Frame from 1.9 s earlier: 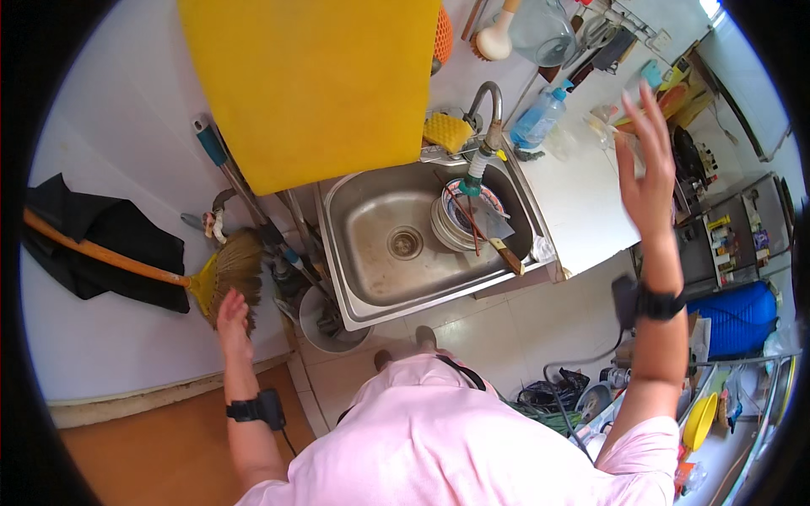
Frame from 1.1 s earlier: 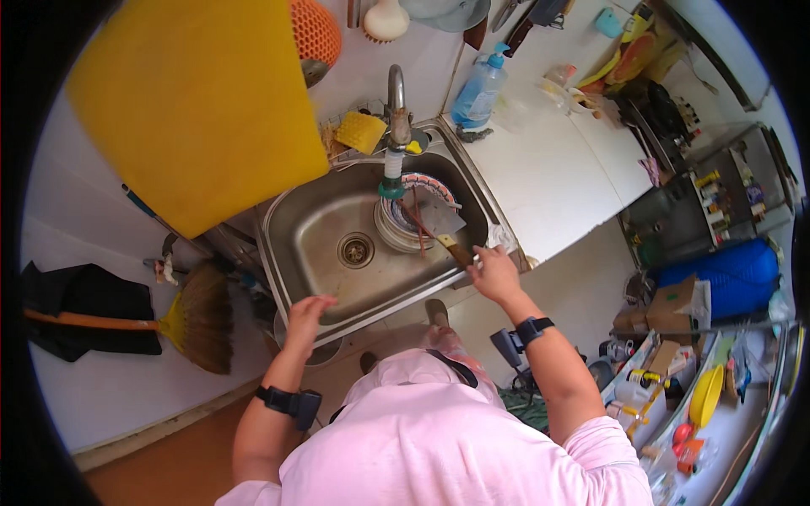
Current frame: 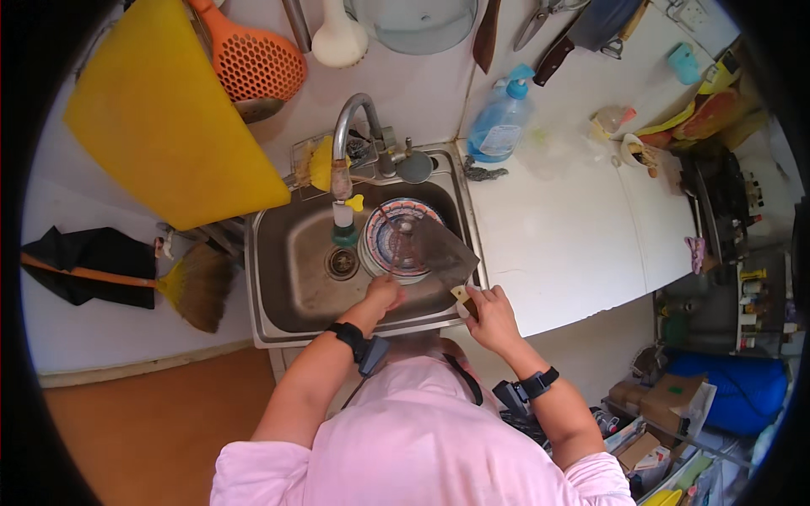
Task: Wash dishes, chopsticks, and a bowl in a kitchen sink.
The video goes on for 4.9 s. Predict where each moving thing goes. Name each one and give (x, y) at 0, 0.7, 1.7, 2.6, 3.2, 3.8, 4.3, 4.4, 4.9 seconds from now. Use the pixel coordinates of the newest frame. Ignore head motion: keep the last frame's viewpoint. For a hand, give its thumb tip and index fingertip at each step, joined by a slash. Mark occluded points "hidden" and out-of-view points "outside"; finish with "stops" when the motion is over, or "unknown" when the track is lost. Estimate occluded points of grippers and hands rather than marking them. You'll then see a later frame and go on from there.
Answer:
cleaver with wooden handle: (451, 266) (500, 254) (505, 246) stops
brown wooden chopsticks: (390, 247) (398, 251) (415, 251) (363, 279) (341, 307) (358, 297) (360, 298) (356, 304) (330, 329)
stack of patterned bowls and dishes with spoons: (401, 239) (401, 239) (401, 239) (401, 239) (410, 244) (416, 249) (405, 252) (394, 255) (350, 282)
left hand: (397, 281)/(400, 284) (410, 264)/(407, 261) (413, 248)/(417, 250) (402, 283)/(410, 277) (342, 297)/(348, 296) (361, 287)/(364, 282) (360, 285)/(362, 283) (358, 290)/(361, 289) (319, 320)/(322, 313)
right hand: (475, 317)/(473, 289) (508, 317)/(514, 292) (524, 302)/(527, 275) (408, 285)/(409, 288) (439, 261)/(445, 259) (439, 258)/(442, 250) (433, 256)/(433, 246) (428, 259)/(427, 248) (387, 281)/(386, 268)

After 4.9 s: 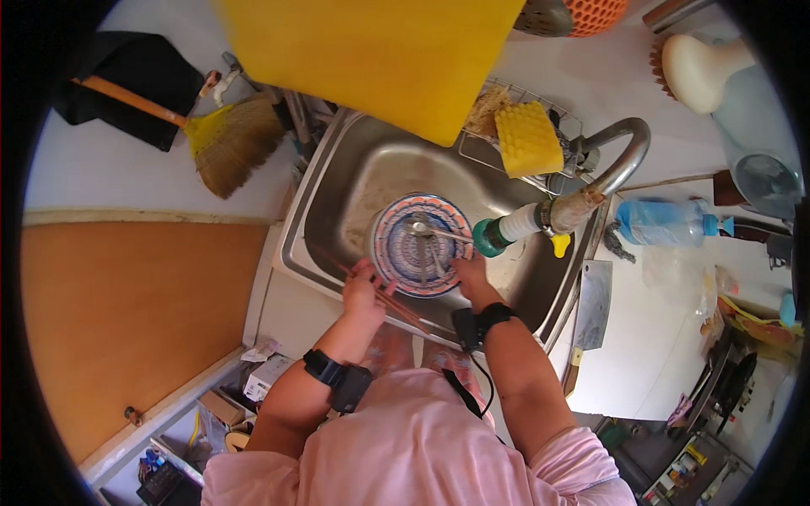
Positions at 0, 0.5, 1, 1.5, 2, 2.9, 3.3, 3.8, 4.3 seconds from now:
brown wooden chopsticks: (378, 295) (328, 265) (331, 268) (450, 266) (458, 249) (469, 275) (478, 276) (479, 292) (473, 286)
stack of patterned bowls and dishes with spoons: (421, 245) (379, 227) (384, 222) stops
left hand: (364, 267)/(370, 259) (317, 243)/(327, 235) (330, 252)/(335, 242) (445, 243)/(453, 243) (453, 228)/(458, 224) (455, 249)/(452, 239) (465, 246)/(472, 242) (452, 225)/(459, 231) (459, 234)/(459, 233)
right hand: (450, 261)/(456, 246) (409, 244)/(416, 232) (468, 261)/(473, 243) (588, 183)/(590, 162) (582, 208)/(588, 176) (578, 191)/(583, 182) (484, 301)/(483, 300) (494, 326)/(487, 342) (487, 316)/(486, 320)

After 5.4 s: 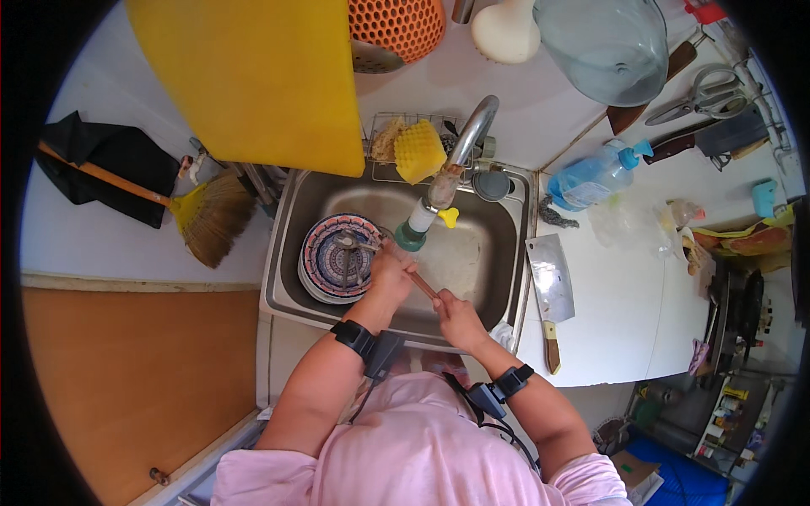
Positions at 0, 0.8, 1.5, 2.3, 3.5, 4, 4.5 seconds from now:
brown wooden chopsticks: (416, 278) (415, 270) (387, 262) (381, 257) hidden (397, 264) (416, 259)
tan loofah scrubber: (386, 140) (386, 140) (386, 140) (386, 140) (404, 140) (334, 195) (442, 279)
yellow sponge: (419, 151) (419, 151) (437, 140) (457, 135) stops
left hand: (388, 239)/(395, 244) (399, 249)/(400, 242) (385, 251)/(392, 242) (392, 245)/(402, 238) (404, 246)/(420, 241) (395, 249)/(406, 242) (388, 248)/(396, 239)
right hand: (439, 302)/(442, 303) (466, 255)/(462, 247) (462, 174)/(445, 150) (425, 130)/(398, 128) (437, 129)/(408, 130) (404, 200)/(379, 186) (447, 288)/(451, 282)

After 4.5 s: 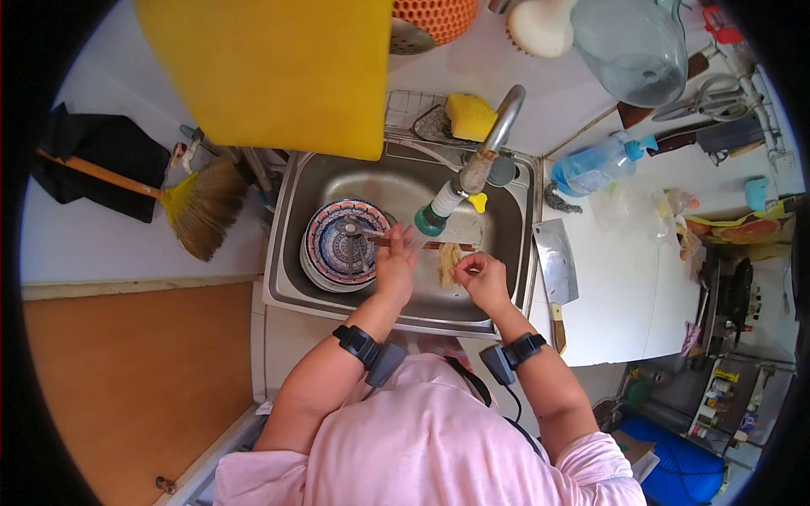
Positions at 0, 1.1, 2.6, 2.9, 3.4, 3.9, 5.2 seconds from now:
brown wooden chopsticks: (423, 244) (392, 254) (420, 250) (399, 245) (397, 245) (406, 247) (404, 266)
tan loofah scrubber: (451, 263) (433, 250) hidden (431, 246) (451, 248) hidden (438, 276)
left hand: (395, 233)/(402, 224) (363, 243)/(376, 244) (403, 245)/(402, 239) (388, 239)/(386, 236) (378, 237)/(373, 233) (382, 241)/(372, 234) (409, 275)/(414, 278)
right hand: (455, 272)/(459, 266) (433, 262)/(430, 248) (413, 247)/(412, 241) (431, 255)/(430, 247) (453, 254)/(451, 239) (432, 264)/(429, 248) (441, 267)/(435, 262)

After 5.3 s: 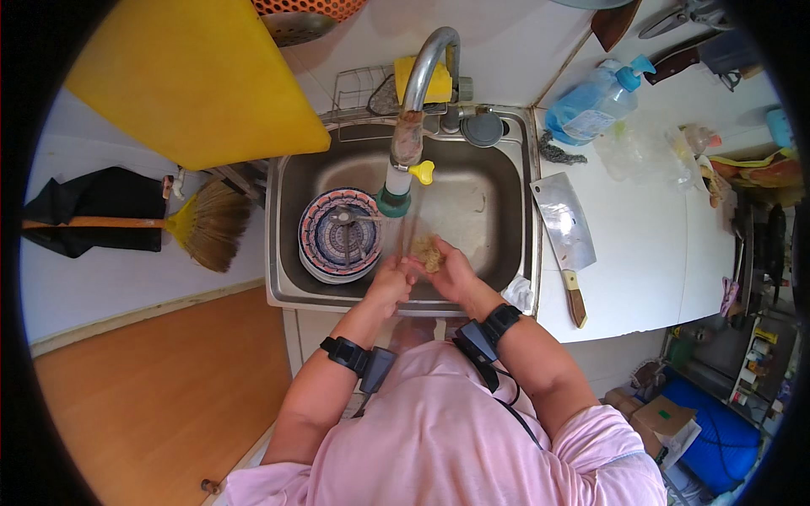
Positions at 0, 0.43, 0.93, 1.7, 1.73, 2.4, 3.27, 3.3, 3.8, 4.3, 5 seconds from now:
brown wooden chopsticks: (408, 240) (414, 237) (424, 229) (398, 237) (397, 236) (412, 225) (407, 239) (406, 239) (416, 224) (402, 249) (435, 243)
tan loofah scrubber: (428, 254) (447, 202) (418, 229) (436, 201) (440, 199) (405, 245) (444, 202) (444, 202) (383, 240) (428, 207) (431, 219)
left hand: (406, 260)/(413, 264) (395, 268)/(391, 279) (412, 267)/(408, 280) (375, 267)/(375, 285) (375, 268)/(375, 285) (394, 264)/(399, 255) (385, 276)/(386, 286) (386, 275)/(387, 286) (395, 253)/(392, 256) (366, 285)/(362, 285) (414, 248)/(417, 248)
right hand: (432, 241)/(425, 236) (450, 192)/(442, 196) (427, 223)/(416, 224) (434, 199)/(431, 203) (442, 196)/(437, 199) (406, 234)/(401, 235) (447, 196)/(440, 201) (446, 197)/(439, 202) (400, 244)/(391, 234) (434, 208)/(434, 206) (421, 233)/(425, 217)

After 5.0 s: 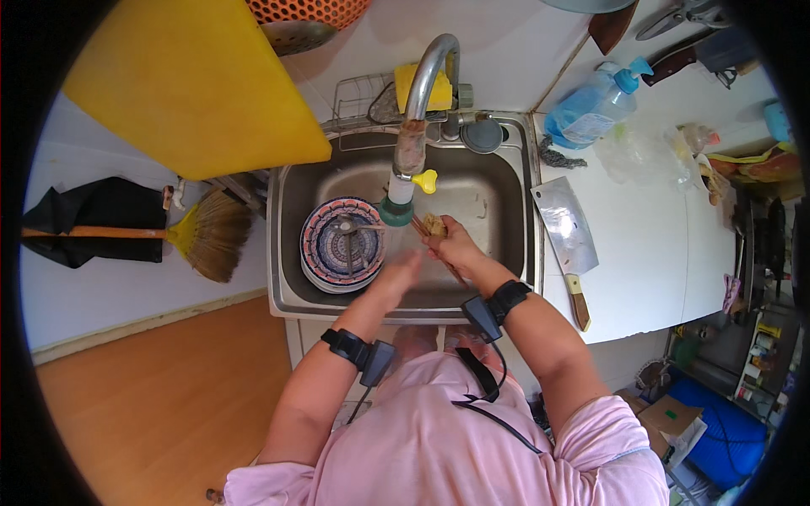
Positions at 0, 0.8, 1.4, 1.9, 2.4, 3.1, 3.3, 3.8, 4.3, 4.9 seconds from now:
brown wooden chopsticks: (438, 250) (413, 234) (412, 236) (404, 240) (391, 234) (409, 237) (421, 245) (416, 239) (412, 241) (386, 228)
tan loofah scrubber: (434, 226) (451, 230) hidden hidden hidden (422, 239) (423, 249) (409, 230) (443, 224) (479, 219)
left hand: (417, 256)/(420, 256) (395, 233)/(398, 226) (381, 234)/(384, 231) (367, 239)/(372, 233) (364, 234)/(366, 229) (386, 223)/(392, 213) (391, 226)/(397, 219) (393, 231)/(394, 228) (384, 235)/(387, 232) (346, 226)/(352, 220)
right hand: (424, 241)/(428, 225) (447, 240)/(447, 223) (412, 259)/(406, 223) (413, 256)/(403, 230) (420, 251)/(408, 227) (422, 250)/(416, 235) (430, 253)/(424, 240) (410, 233)/(410, 226) (401, 236)/(403, 227) (479, 222)/(478, 224)

